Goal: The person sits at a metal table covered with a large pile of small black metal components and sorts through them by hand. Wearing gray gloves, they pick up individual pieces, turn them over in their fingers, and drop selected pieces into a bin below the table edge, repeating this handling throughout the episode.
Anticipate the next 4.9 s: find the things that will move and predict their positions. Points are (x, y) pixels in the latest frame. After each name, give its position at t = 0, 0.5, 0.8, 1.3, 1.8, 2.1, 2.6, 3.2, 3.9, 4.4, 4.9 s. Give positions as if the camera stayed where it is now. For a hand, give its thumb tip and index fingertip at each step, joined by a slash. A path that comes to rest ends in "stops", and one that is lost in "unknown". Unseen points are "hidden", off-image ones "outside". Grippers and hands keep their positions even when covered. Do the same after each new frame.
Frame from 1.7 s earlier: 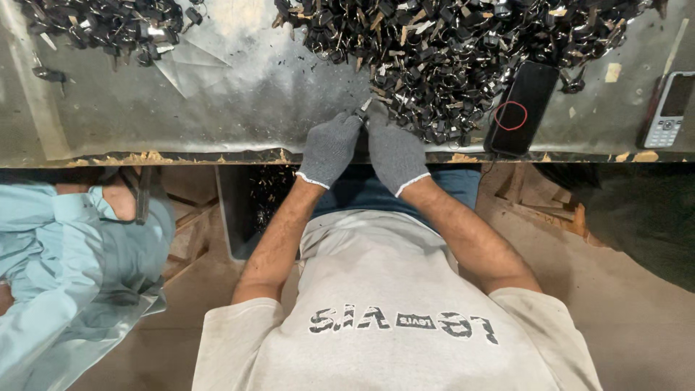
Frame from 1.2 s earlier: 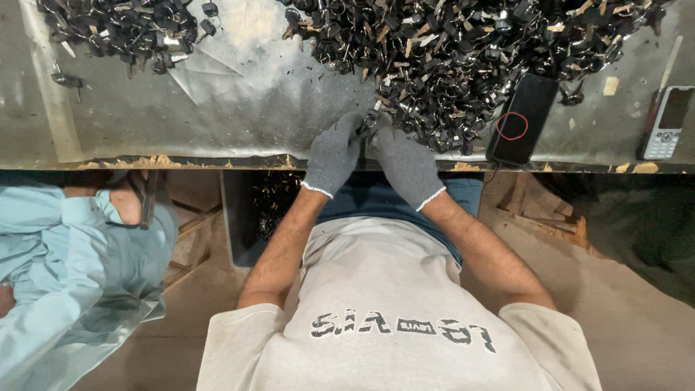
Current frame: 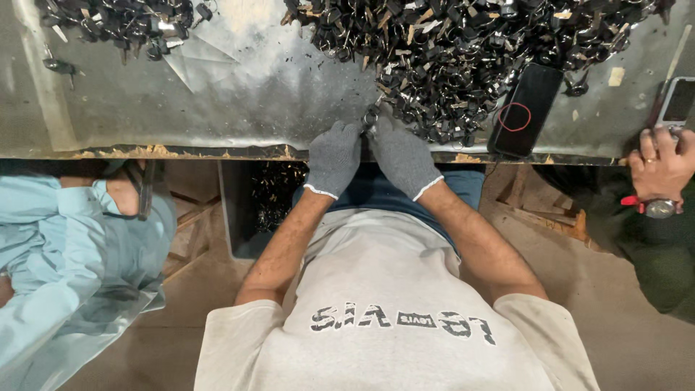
black-headed keys on a ring: (370, 116) (367, 121) (367, 118) (373, 117) (369, 119) (280, 100) (161, 83) stops
small metal blade tool: (370, 130) (368, 138) (366, 149) (380, 124) (380, 127) (379, 128) hidden hidden (377, 128) (380, 130) hidden
left hand: (357, 138)/(355, 131) (361, 142)/(357, 142) (353, 126)/(346, 126) (359, 131)/(358, 124) (362, 127)/(362, 121) (368, 95)/(353, 91) (376, 120)/(377, 94) (356, 127)/(360, 121) (347, 126)/(335, 98) (362, 124)/(361, 92) (357, 128)/(360, 119)
right hand: (375, 140)/(386, 108) (372, 145)/(376, 114) (368, 162)/(373, 122) (381, 136)/(391, 130) (378, 130)/(381, 117) (377, 139)/(385, 117) (378, 155)/(381, 134) (375, 129)/(381, 116) (374, 139)/(385, 123) (376, 144)/(384, 123) (377, 126)/(384, 123)

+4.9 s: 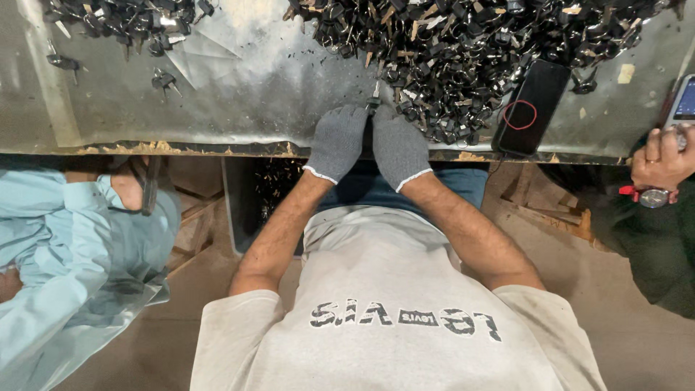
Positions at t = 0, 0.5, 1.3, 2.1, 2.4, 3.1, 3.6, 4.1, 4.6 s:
black-headed keys on a ring: (372, 103) (370, 104) (367, 116) (358, 118) (366, 119) (367, 111) (367, 113) (365, 119) (370, 116)
left hand: (360, 125)/(363, 116) (360, 120)/(361, 112) (363, 124)/(364, 118) (358, 126)/(358, 97) (359, 129)/(369, 106) (354, 126)/(359, 99) (356, 128)/(362, 104) (358, 131)/(352, 132) (361, 133)/(356, 131)
right hand: (381, 123)/(388, 120) (374, 125)/(383, 112) (382, 127)/(387, 119) (378, 129)/(384, 118) (379, 124)/(388, 117) (381, 128)/(388, 120) (371, 128)/(379, 113) (383, 139)/(382, 122) (378, 131)/(387, 97)

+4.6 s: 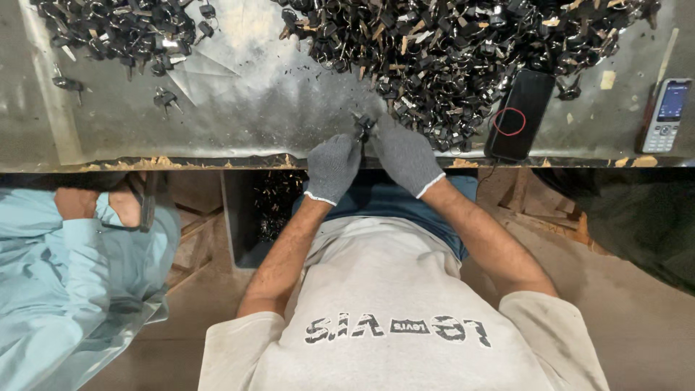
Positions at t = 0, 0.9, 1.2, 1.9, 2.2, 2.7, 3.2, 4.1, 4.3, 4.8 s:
black-headed keys on a ring: (364, 126) (350, 121) (147, 112) stops
black-headed keys on a ring: hidden hidden hidden (379, 125) (357, 125) (361, 121) (363, 116) (360, 115) (358, 117) (364, 122)
left hand: (357, 145)/(351, 143) (334, 127)/(330, 131) (358, 107)/(373, 86) (389, 130)/(389, 118) (365, 127)/(362, 119) (357, 135)/(344, 123) (354, 135)/(354, 125) (350, 139)/(361, 119) (353, 139)/(351, 119) (356, 144)/(354, 143)
right hand: (372, 143)/(380, 110) (369, 142)/(380, 123) (372, 147)/(378, 132) (372, 151)/(375, 139) (373, 145)/(375, 127) (370, 145)/(376, 126) (373, 138)/(378, 112) (367, 140)/(371, 114) (366, 135)/(372, 98) (373, 141)/(382, 105)

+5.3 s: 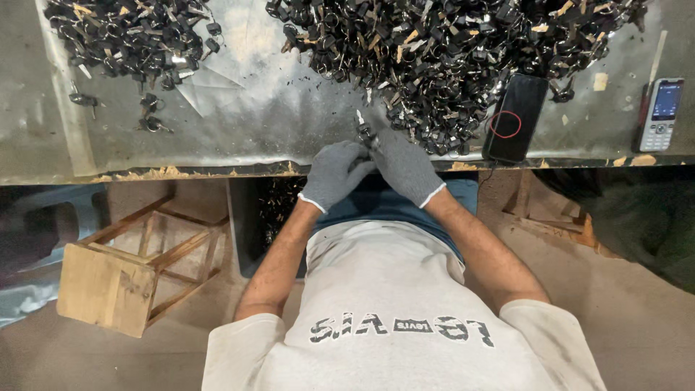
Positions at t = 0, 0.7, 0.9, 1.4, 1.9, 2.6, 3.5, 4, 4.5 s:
left hand: (370, 166)/(363, 155) (359, 141)/(357, 130) (355, 138)/(355, 131) (353, 140)/(356, 129) (354, 143)/(357, 133) (349, 146)/(355, 124) (356, 148)/(352, 144) (360, 151)/(355, 151) (385, 116)/(389, 105)
right hand: (372, 154)/(376, 125) (371, 150)/(377, 119) (372, 141)/(378, 129) (371, 146)/(376, 119) (373, 144)/(377, 121) (368, 151)/(376, 135) (374, 155)/(380, 142) (371, 147)/(378, 129) (372, 166)/(379, 143)

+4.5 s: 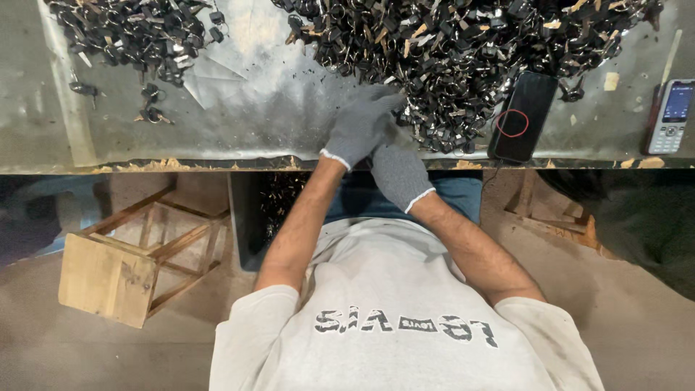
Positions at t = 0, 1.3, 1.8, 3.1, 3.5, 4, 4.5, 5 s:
black-headed keys on a ring: (399, 105) (368, 119) (370, 120) (369, 124) (371, 125) (369, 132) (367, 129) hidden
left hand: (390, 112)/(394, 100) (363, 140)/(359, 131) (363, 136)/(364, 130) (359, 141)/(359, 118) (360, 146)/(364, 124) (365, 147)/(355, 146) (365, 145)/(358, 147) (373, 128)/(371, 116)
right hand: (375, 162)/(383, 139) (375, 149)/(382, 128) (378, 138)/(380, 117) (379, 143)/(388, 127) (373, 142)/(378, 126) (382, 152)/(386, 137) (381, 146)/(385, 121) (381, 148)/(386, 127)

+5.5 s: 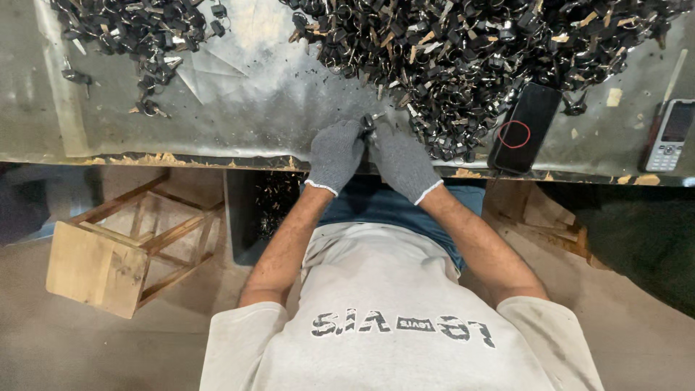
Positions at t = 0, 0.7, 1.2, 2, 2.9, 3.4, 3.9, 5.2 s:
black-headed keys on a ring: (368, 124) (367, 123) (372, 120) (372, 119) (326, 120) (162, 99) stops
black-headed keys on a ring: hidden hidden hidden hidden hidden (397, 123) (368, 126) (370, 121)
left hand: (361, 140)/(360, 131) (363, 137)/(358, 120) (366, 138)/(366, 130) (363, 141)/(361, 131) (339, 118)/(332, 118) (392, 125)/(393, 113) (362, 134)/(363, 123) (360, 136)/(360, 110)
right hand: (374, 146)/(382, 124) (379, 147)/(384, 135) (381, 146)/(389, 131) (375, 141)/(385, 125) (377, 146)/(384, 131) (383, 162)/(384, 143) (376, 143)/(384, 124) (381, 143)/(388, 131)

